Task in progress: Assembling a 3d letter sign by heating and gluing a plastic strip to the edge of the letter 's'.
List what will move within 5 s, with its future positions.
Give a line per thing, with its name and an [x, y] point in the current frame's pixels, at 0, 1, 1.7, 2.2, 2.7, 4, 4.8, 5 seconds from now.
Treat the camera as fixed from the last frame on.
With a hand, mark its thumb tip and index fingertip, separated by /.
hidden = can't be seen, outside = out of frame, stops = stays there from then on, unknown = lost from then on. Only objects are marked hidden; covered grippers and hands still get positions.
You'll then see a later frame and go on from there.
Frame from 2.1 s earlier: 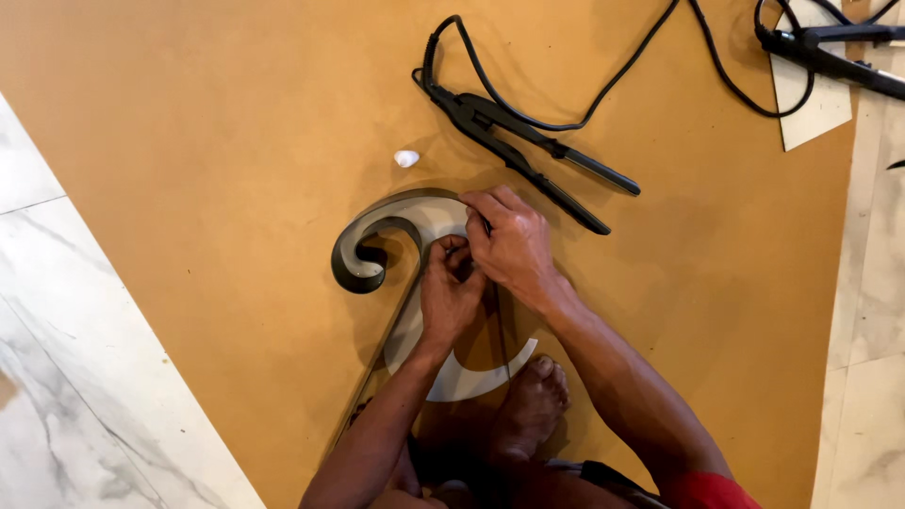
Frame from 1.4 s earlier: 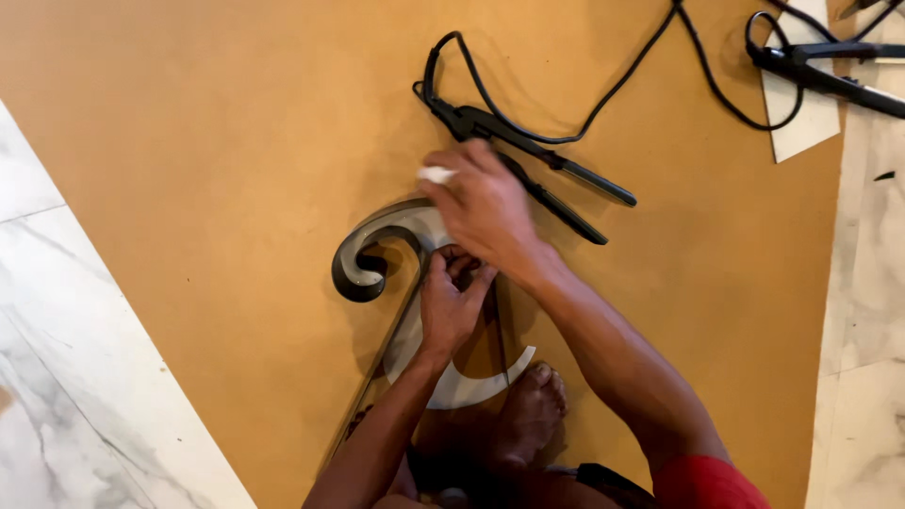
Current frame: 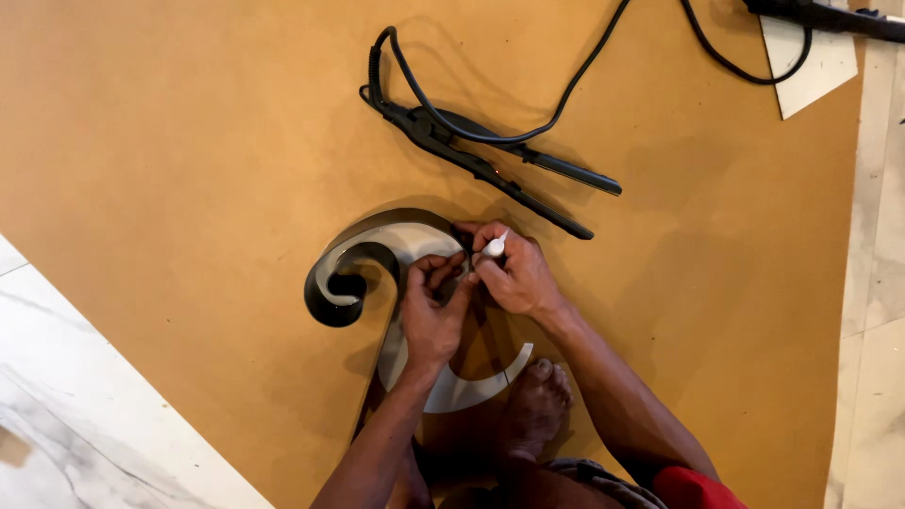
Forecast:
small white glue bottle: [495, 246] [508, 269] [475, 329] [459, 318] [453, 292] [455, 283] [528, 248] [528, 247]
white letter S with black edge strip: [403, 307] [402, 312] [399, 322] [391, 331] [394, 328] [393, 325] [397, 319] [397, 318]
left hand: [478, 272]/[447, 261] [476, 272]/[446, 262] [476, 277]/[446, 265] [473, 278]/[444, 268] [451, 287]/[439, 267] [465, 285]/[445, 266] [475, 275]/[443, 265] [477, 273]/[444, 265]
right hand: [476, 255]/[472, 248] [481, 278]/[485, 267] [463, 348]/[474, 361] [446, 310]/[464, 334] [437, 278]/[456, 297] [441, 270]/[459, 288] [511, 245]/[520, 229] [511, 247]/[533, 227]

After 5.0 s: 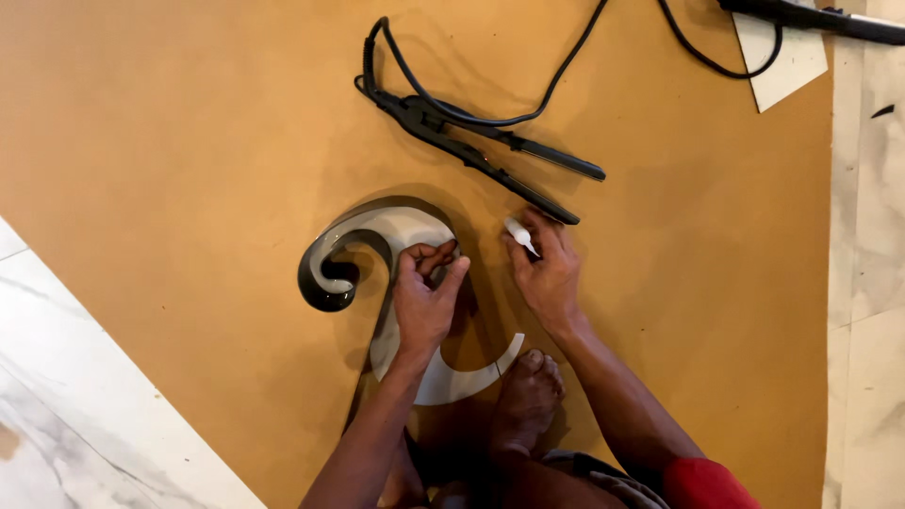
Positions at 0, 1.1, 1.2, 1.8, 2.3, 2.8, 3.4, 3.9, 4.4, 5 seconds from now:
left hand: [469, 258]/[438, 252] [466, 256]/[440, 251] [467, 254]/[439, 249] [469, 254]/[440, 249] [470, 256]/[440, 250] [469, 254]/[439, 247] [458, 239]/[437, 243] stops
right hand: [502, 234]/[523, 213] [468, 244]/[459, 259] [475, 251]/[468, 276] [471, 307]/[474, 278] [472, 305]/[474, 277] [477, 304]/[477, 273] stops

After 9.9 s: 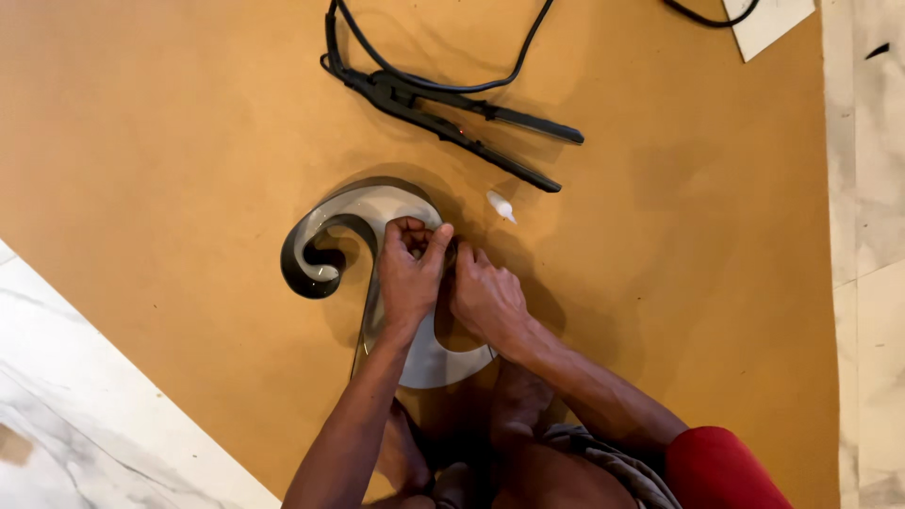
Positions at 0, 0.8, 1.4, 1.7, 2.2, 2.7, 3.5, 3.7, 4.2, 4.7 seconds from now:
white letter S with black edge strip: [382, 286] [381, 285] [410, 287] [390, 282] [368, 268] [294, 223] [235, 218] [240, 254] [253, 330] [272, 351]
left hand: [448, 224]/[424, 229] [452, 230]/[429, 232] [385, 331]/[357, 311] [359, 315]/[346, 308] [334, 306]/[326, 294] [267, 258]/[259, 251] [237, 253]/[225, 254] [256, 284]/[248, 288] [331, 383]/[332, 368] [229, 363]/[170, 346]
right hand: [466, 286]/[465, 252] [466, 291]/[464, 252] [447, 273]/[453, 239] [427, 257]/[431, 225] [410, 239]/[407, 206] [304, 172]/[299, 139] [195, 150]/[174, 124] [183, 207]/[159, 188] [223, 297]/[199, 293] [279, 307]/[259, 298]

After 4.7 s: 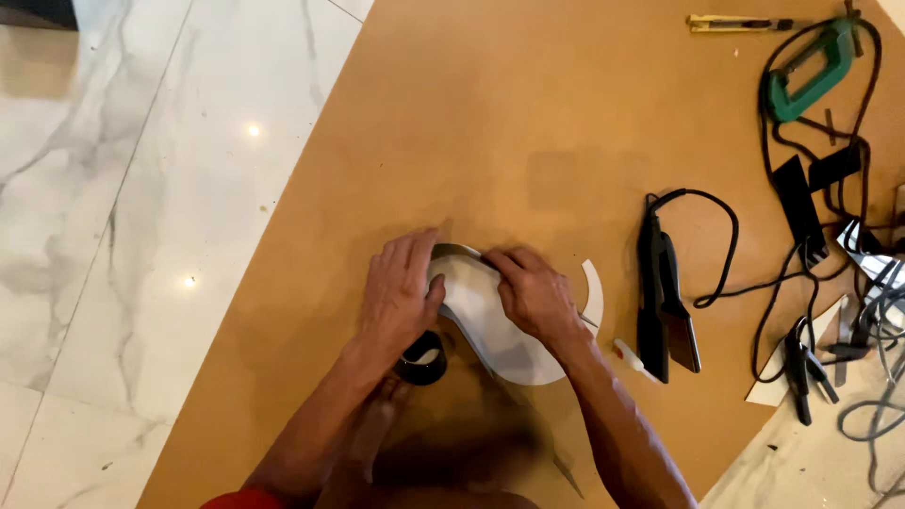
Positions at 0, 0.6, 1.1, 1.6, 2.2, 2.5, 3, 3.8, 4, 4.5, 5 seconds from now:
white letter S with black edge strip: [479, 304] [484, 307] [485, 305] [485, 303] [485, 304] [485, 306] [485, 311] [492, 308] [493, 307] [494, 307] [500, 311]
left hand: [440, 277]/[438, 227] [451, 275]/[469, 237] [453, 267]/[477, 235] [453, 282]/[462, 223] [457, 274]/[451, 228] [473, 254]/[459, 233] [486, 269]/[484, 237] [469, 273]/[479, 272] [473, 273]/[479, 271] [479, 275]/[480, 273] [473, 272]/[471, 247]
right hand: [505, 280]/[485, 255] [507, 283]/[495, 267] [508, 277]/[499, 264] [513, 275]/[500, 263] [511, 274]/[500, 266] [510, 273]/[501, 269] [509, 276]/[502, 270] [511, 271]/[503, 269] [514, 271]/[505, 271] [514, 272]/[505, 274] [521, 271]/[514, 269]

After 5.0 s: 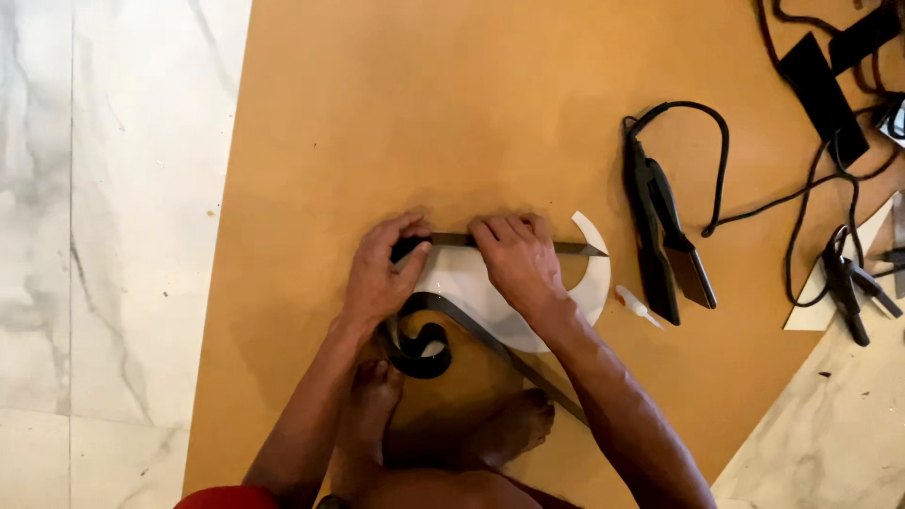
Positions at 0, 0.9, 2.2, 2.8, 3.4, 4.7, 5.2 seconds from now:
white letter S with black edge strip: [467, 280] [501, 282] [472, 281] [475, 285] [486, 310] [481, 307] [478, 305]
large black hair straightener: [658, 223] [670, 209] [519, 287] [517, 290] stops
left hand: [427, 244]/[421, 217] [420, 263]/[425, 233] [446, 238]/[447, 236] [447, 237]/[449, 237] [474, 263]/[486, 233] [442, 244]/[442, 211] [443, 241]/[435, 207]
right hand: [485, 233]/[479, 233] [650, 236]/[693, 200] [492, 290]/[513, 257] [495, 291]/[502, 256] [489, 303]/[493, 253] [487, 306]/[500, 266] [487, 299]/[500, 259]

